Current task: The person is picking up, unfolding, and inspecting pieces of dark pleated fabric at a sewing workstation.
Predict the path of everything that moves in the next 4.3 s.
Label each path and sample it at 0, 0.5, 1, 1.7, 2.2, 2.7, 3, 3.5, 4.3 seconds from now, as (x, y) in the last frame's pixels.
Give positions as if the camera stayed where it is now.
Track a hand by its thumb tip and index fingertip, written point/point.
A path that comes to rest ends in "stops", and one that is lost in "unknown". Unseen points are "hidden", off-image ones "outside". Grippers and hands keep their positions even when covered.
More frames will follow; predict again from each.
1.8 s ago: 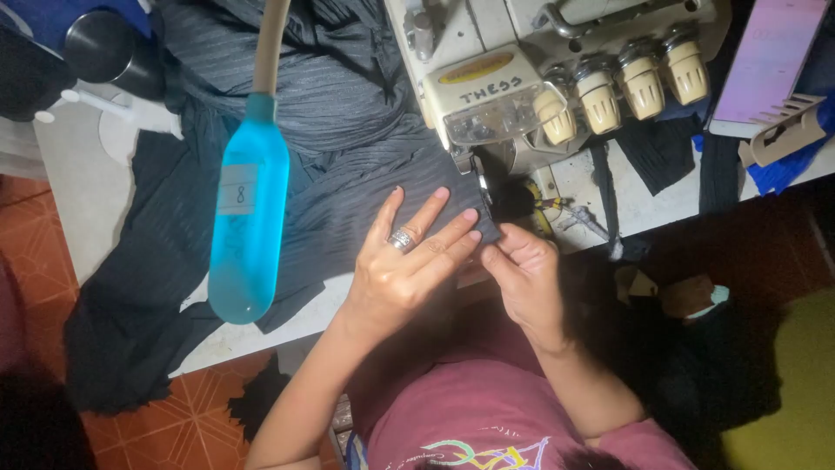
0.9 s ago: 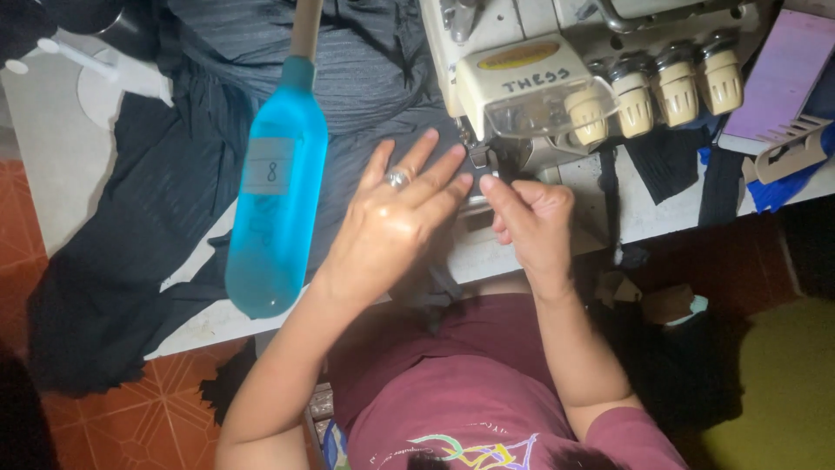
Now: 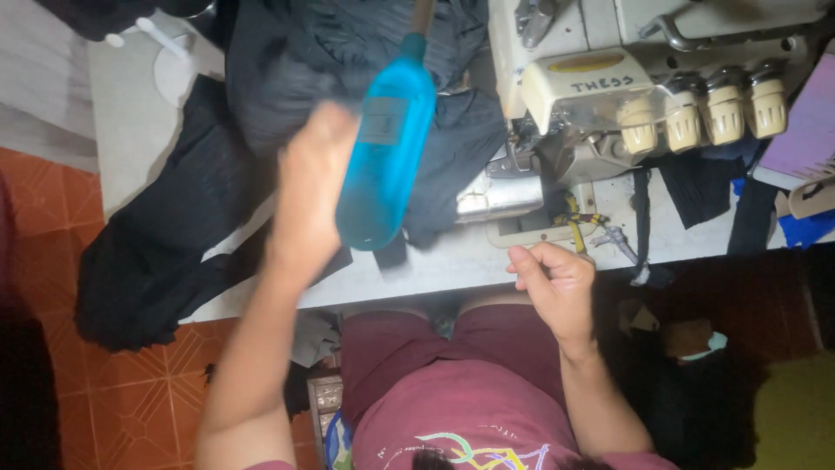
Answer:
dark pleated garment panel: (378, 117) (404, 71) (397, 91) (387, 113) (387, 113) (387, 113) (387, 113) hidden hidden
dark pleated garment panel: hidden hidden hidden (634, 417) (636, 410) (677, 435) (536, 401) (441, 225) (411, 197)
left hand: (402, 197)/(383, 138) (351, 90)/(327, 35) (291, 43)/(282, 11) (369, 245)/(344, 214) (409, 290)/(417, 280) outside/(617, 455) (503, 357)/(497, 363) (485, 178)/(495, 172) (494, 207)/(507, 171)
right hand: (511, 247)/(510, 274) (510, 256)/(519, 293) (517, 303)/(518, 324) (685, 391)/(695, 385) (698, 361)/(699, 365) (709, 452)/(692, 448) (588, 377)/(568, 374) (518, 235)/(538, 220) (516, 239)/(523, 232)

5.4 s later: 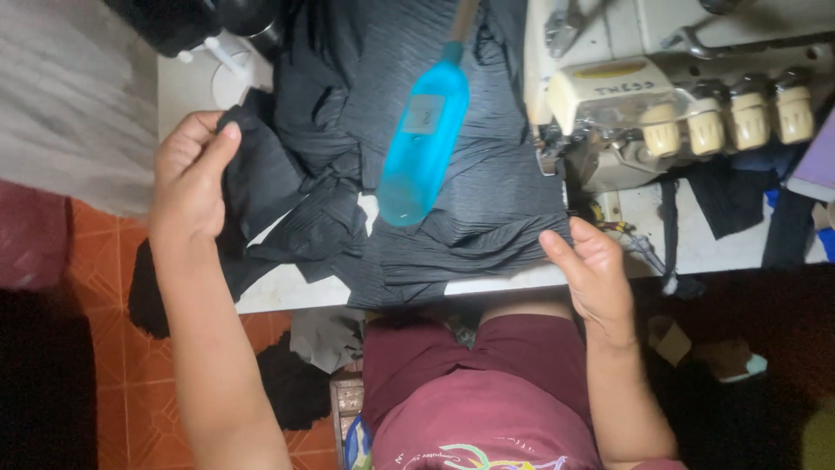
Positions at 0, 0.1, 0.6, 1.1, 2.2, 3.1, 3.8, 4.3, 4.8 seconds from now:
dark pleated garment panel: (457, 215) (462, 213) (491, 199) (492, 193) (483, 184) (474, 175) (460, 169) (460, 185) (442, 217)
small dark fabric piece: (261, 176) (309, 210) (498, 225) (534, 215) (527, 211) (511, 196) (493, 186) (479, 175) hidden
left hand: (234, 129)/(234, 121) (316, 145)/(307, 146) (522, 179)/(515, 176) (543, 171)/(528, 166) (530, 164)/(514, 165) (558, 263)/(568, 253) (530, 229)/(543, 219) (490, 172)/(516, 146) (392, 217)/(380, 216)
right hand: (544, 236)/(537, 216) (541, 228)/(537, 223) (538, 234)/(546, 235) (560, 231)/(547, 237) (541, 232)/(541, 226) (545, 267)/(543, 246) (556, 224)/(543, 252) (563, 186)/(555, 234) (481, 299)/(508, 316)

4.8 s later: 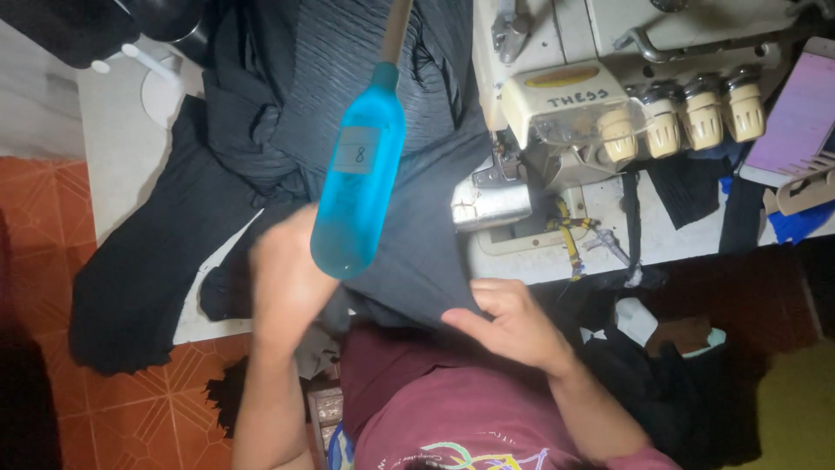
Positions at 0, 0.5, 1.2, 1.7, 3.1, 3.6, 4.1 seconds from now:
dark pleated garment panel: (404, 228) (407, 244) (421, 227) (440, 209) (454, 219) (453, 220) (448, 215)
left hand: (351, 232)/(339, 231) (470, 326)/(453, 298) (365, 211)/(475, 253) (495, 242)/(501, 215) (195, 170)/(173, 179) (174, 198)/(150, 196) (167, 177)/(168, 178)
right hand: (450, 311)/(479, 326) (440, 306)/(395, 296) (462, 282)/(469, 262) (485, 301)/(482, 300) (505, 231)/(508, 234) (505, 231)/(508, 236) (511, 236)/(513, 232)

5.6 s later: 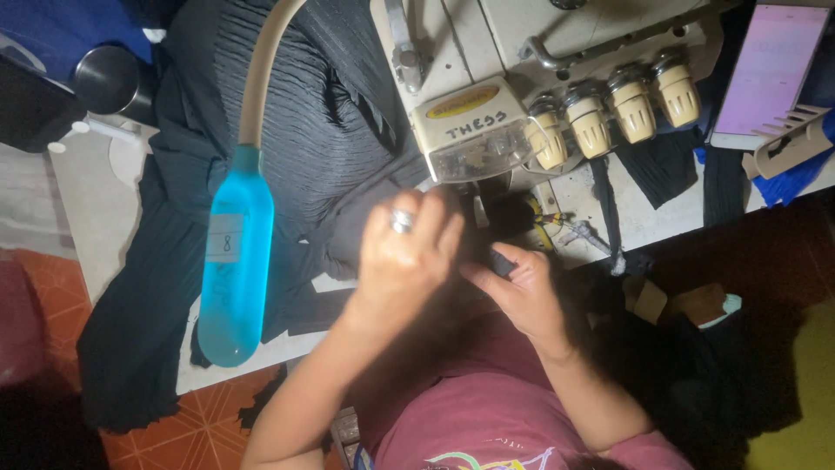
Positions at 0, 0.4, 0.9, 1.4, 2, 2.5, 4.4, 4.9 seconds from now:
dark pleated garment panel: (385, 209) (378, 215) (381, 214) (381, 209) (370, 208) (356, 196) (382, 204) (382, 204)
small dark fabric piece: (437, 228) (441, 232) (432, 221) (433, 217) (414, 214) (384, 195) hidden hidden
left hand: (468, 219)/(449, 223) (457, 243)/(449, 200) (451, 254)/(470, 235) (468, 276)/(476, 254) (465, 293)/(467, 264) (426, 236)/(441, 217) unknown
right hand: (468, 271)/(479, 278) (480, 244)/(477, 253) (492, 227)/(471, 245) (466, 266)/(454, 259) (472, 249)/(447, 254) (462, 209)/(469, 260) (715, 361)/(719, 359) (660, 366)/(667, 363)

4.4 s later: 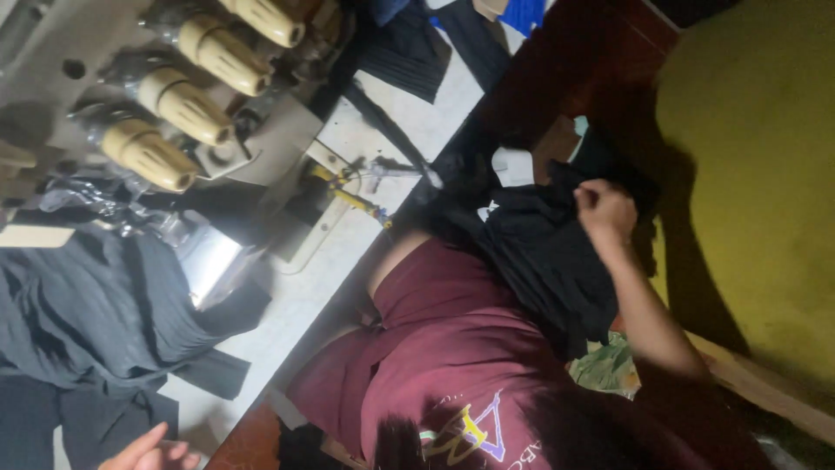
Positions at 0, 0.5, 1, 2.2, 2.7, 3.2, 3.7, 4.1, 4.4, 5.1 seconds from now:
dark pleated garment panel: (555, 255) (550, 267) (543, 279) (49, 381) (58, 398) (146, 333) (131, 362) (159, 324) (154, 340) (123, 353)
right hand: (581, 192)/(584, 187) (539, 227)/(545, 220) (522, 329)/(524, 326) (234, 320)/(209, 307) (269, 450)/(199, 340) (222, 318)/(225, 326) (231, 290)/(218, 296) (238, 293)/(220, 285) (228, 297)/(211, 292) (196, 306)/(185, 307)

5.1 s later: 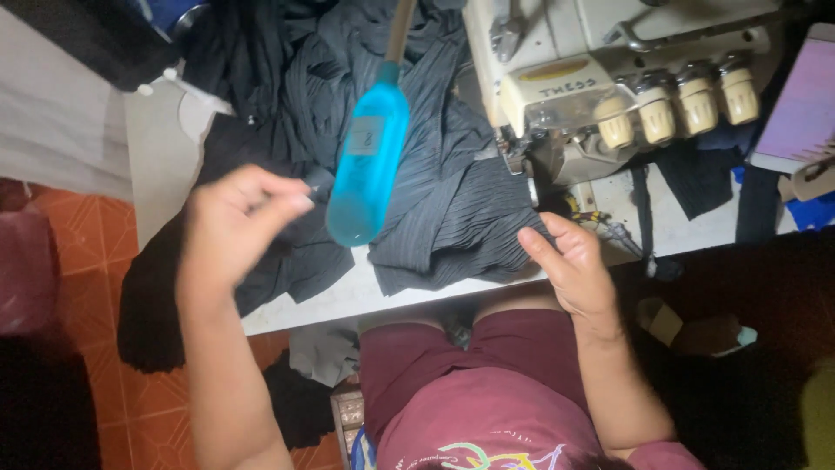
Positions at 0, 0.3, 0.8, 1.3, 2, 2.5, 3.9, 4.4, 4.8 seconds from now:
dark pleated garment panel: (450, 215) (436, 175) (436, 174) (437, 164) (427, 176) (430, 178) (420, 160) (436, 199) (460, 202)
small dark fabric piece: (294, 215) (490, 262) (501, 219) (504, 213) (482, 208) (479, 209) (460, 164) hidden hidden
left hand: (308, 199)/(305, 182) (500, 215)/(508, 210) (516, 173)/(497, 179) (506, 177)/(490, 182) (513, 229)/(542, 202) (529, 257)/(540, 246) (475, 195)/(495, 149) (358, 174)/(346, 169) (489, 312)/(450, 235)
right hand: (519, 224)/(510, 219) (520, 242)/(516, 232) (512, 221)/(507, 231) (510, 237)/(507, 240) (538, 238)/(528, 233) (522, 266)/(519, 250) (540, 193)/(524, 240) (472, 266)/(469, 264) (495, 267)/(537, 297)

